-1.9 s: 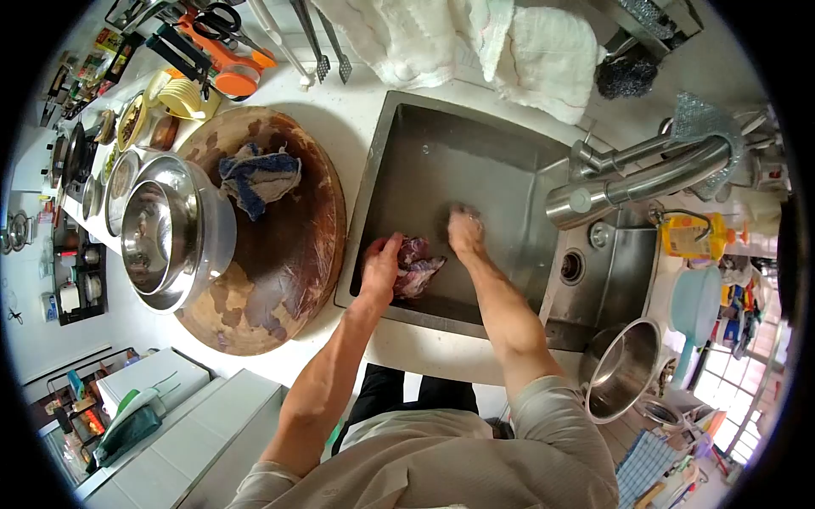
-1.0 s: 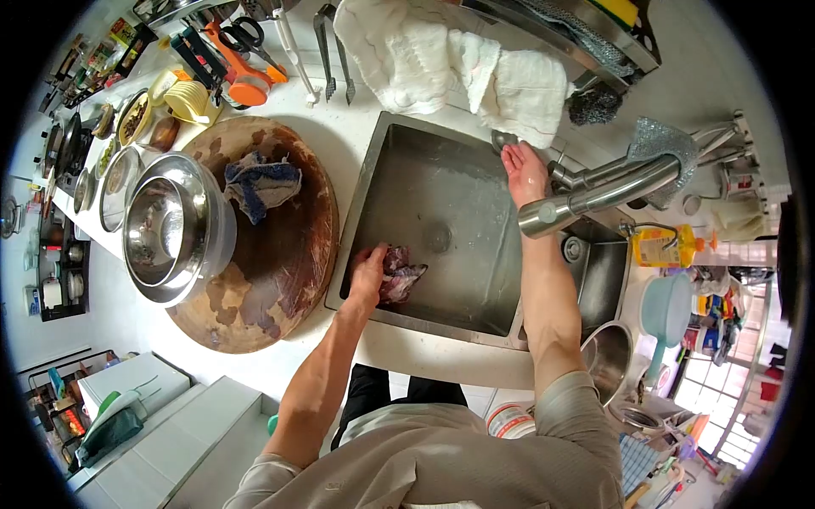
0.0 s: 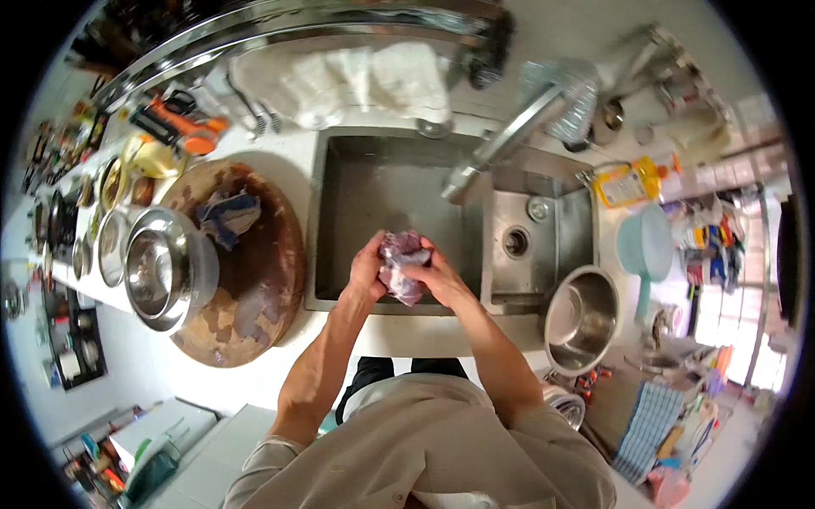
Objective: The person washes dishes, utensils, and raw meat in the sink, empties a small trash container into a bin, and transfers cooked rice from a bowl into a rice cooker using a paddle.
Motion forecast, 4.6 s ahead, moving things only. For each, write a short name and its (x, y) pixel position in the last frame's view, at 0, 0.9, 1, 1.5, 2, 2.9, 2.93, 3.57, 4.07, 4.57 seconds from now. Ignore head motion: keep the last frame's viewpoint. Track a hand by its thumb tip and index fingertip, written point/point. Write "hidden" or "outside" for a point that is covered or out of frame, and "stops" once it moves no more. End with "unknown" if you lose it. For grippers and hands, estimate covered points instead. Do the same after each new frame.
piece of raw meat: (404, 265) (602, 344) (605, 341) (589, 341) (589, 341) (589, 341) (589, 341) (589, 341) hidden hidden
metal faucet handle: (494, 139) (494, 139) (494, 139) (502, 146) (510, 150) (508, 139) (507, 139) (500, 149) (500, 149) hidden
left hand: (384, 234)/(396, 239) (595, 323)/(584, 327) (587, 322)/(581, 327) (464, 237)/(472, 247) (412, 206)/(427, 208) (430, 173)/(447, 167) (427, 182)/(440, 180) (424, 270)/(430, 282) (339, 364)/(333, 352) (196, 447)/(194, 445)
right hand: (405, 268)/(409, 237) (594, 332)/(594, 324) (603, 334)/(603, 325) (504, 172)/(515, 152) (440, 183)/(441, 173) (476, 139)/(476, 131) (481, 141)/(480, 132) (437, 272)/(432, 282) (355, 335)/(354, 325) (194, 428)/(190, 421)

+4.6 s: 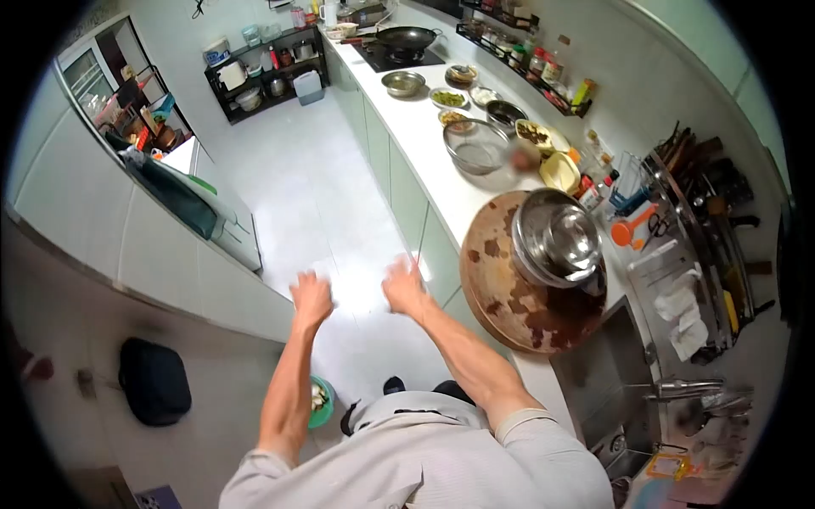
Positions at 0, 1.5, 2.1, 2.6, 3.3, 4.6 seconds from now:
small steel rice bowl: (485, 95) (485, 95) (485, 93) (475, 73) (322, 46) (293, 25)
clump of cooked white rice: (485, 95) (485, 95) (484, 93) (474, 73) (322, 47) (293, 25)
left hand: (348, 299)/(340, 293) (350, 109)/(351, 113) (361, 98)/(362, 102) (372, 92)/(372, 96) (311, 50)/(319, 53) (284, 29)/(287, 29)
right hand: (377, 293)/(376, 284) (453, 94)/(452, 94) (481, 105)/(476, 104) (471, 85)/(470, 86) (340, 49)/(338, 52) (353, 20)/(356, 19)

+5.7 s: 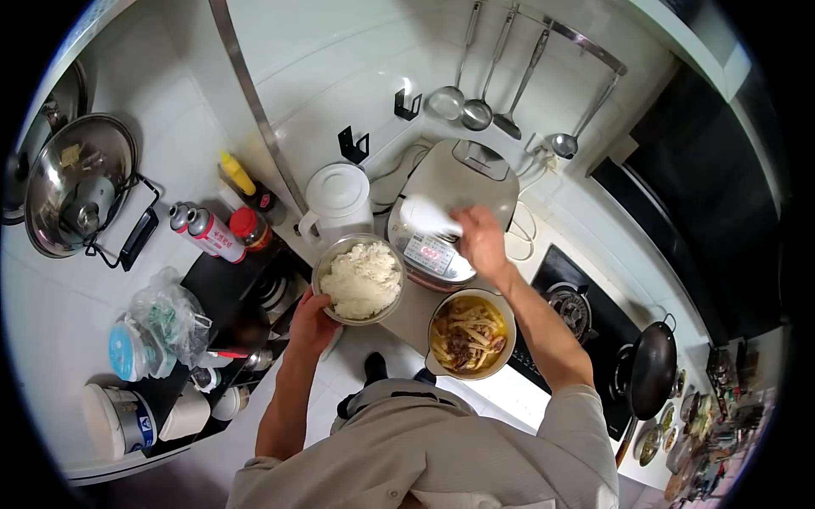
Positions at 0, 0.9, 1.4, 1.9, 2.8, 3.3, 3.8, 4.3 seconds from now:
small steel rice bowl: (359, 279) (364, 251) (426, 168) (474, 186) (477, 192) (481, 184) (473, 181) (473, 173)
white rice paddle: (433, 218) (482, 198) (504, 124) (503, 131) (497, 137) (528, 117) (500, 210) (491, 179)
rice cooker lid: (463, 185) (466, 140) (478, 120) (478, 115) (477, 119) (491, 119) (508, 115) (508, 115)
clump of cooked white rice: (360, 280) (364, 251) (424, 167) (477, 204) (473, 210) (476, 197) (468, 190) (464, 192)
left hand: (328, 298)/(332, 275) (337, 277)/(337, 249) (403, 185)/(405, 143) (458, 187)/(481, 168) (450, 194)/(479, 186) (457, 184)/(478, 172) (445, 173)/(460, 165) (450, 172)/(472, 161)
right hand: (466, 233)/(457, 209) (516, 184)/(494, 158) (534, 139)/(522, 107) (534, 148)/(525, 115) (526, 156)/(523, 122) (543, 149)/(546, 120) (507, 236)/(509, 227) (497, 210)/(499, 190)

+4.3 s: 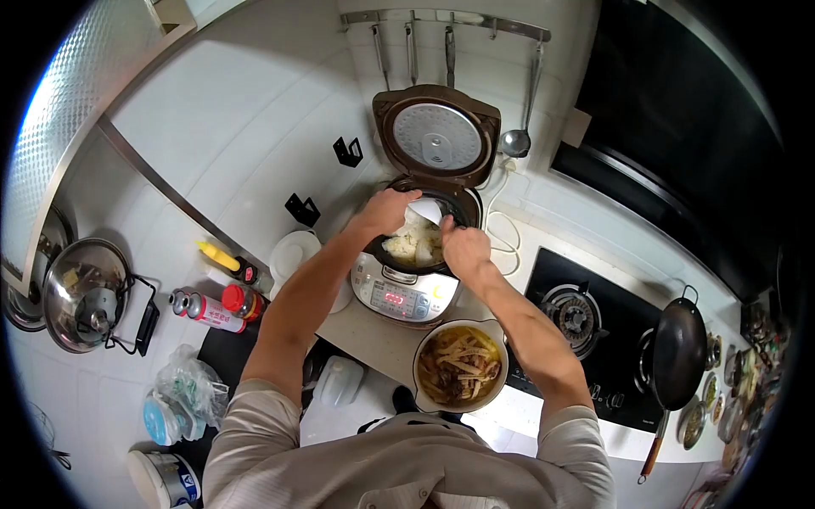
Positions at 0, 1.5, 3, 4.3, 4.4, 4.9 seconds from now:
small steel rice bowl: (422, 206) (428, 196) (396, 211) (329, 239) (318, 240) (319, 252)
white rice paddle: (429, 213) (445, 218) (423, 230) (411, 127) (409, 165) (396, 258)
rice cooker lid: (437, 135) (437, 135) (437, 135) (410, 164) (401, 188) (422, 219)
left hand: (396, 213)/(418, 194) (400, 188)/(408, 170) (367, 210)/(367, 189) (304, 270)/(302, 251) (296, 273)/(295, 255) (299, 288)/(296, 267)
right hand: (454, 239)/(452, 216) (454, 231)/(455, 223) (441, 233)/(443, 228) (450, 160)/(442, 135) (444, 199)/(438, 175) (435, 267)/(427, 249)

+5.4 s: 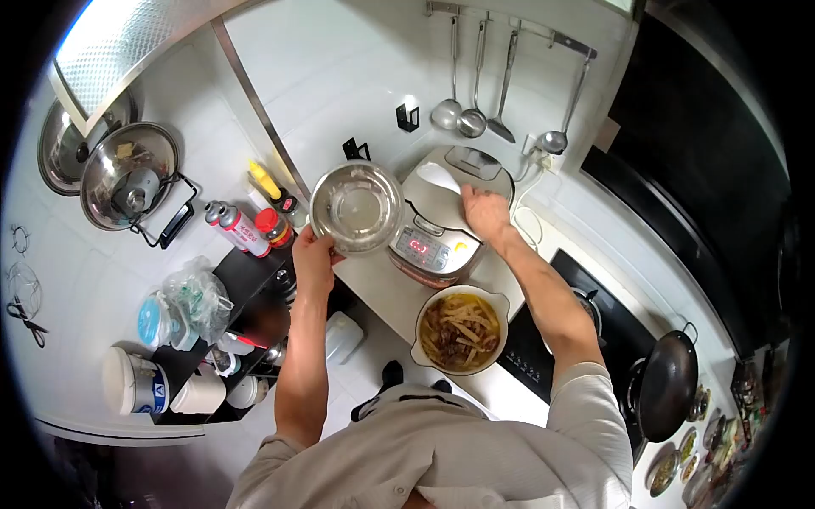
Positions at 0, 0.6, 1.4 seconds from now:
small steel rice bowl: (357, 207) (419, 241) (506, 508)
white rice paddle: (442, 178) (466, 188) hidden
left hand: (333, 239)/(334, 220) (386, 262)/(391, 246) (493, 493)/(511, 490)
right hand: (465, 203)/(469, 194) (510, 240)/(521, 230) outside

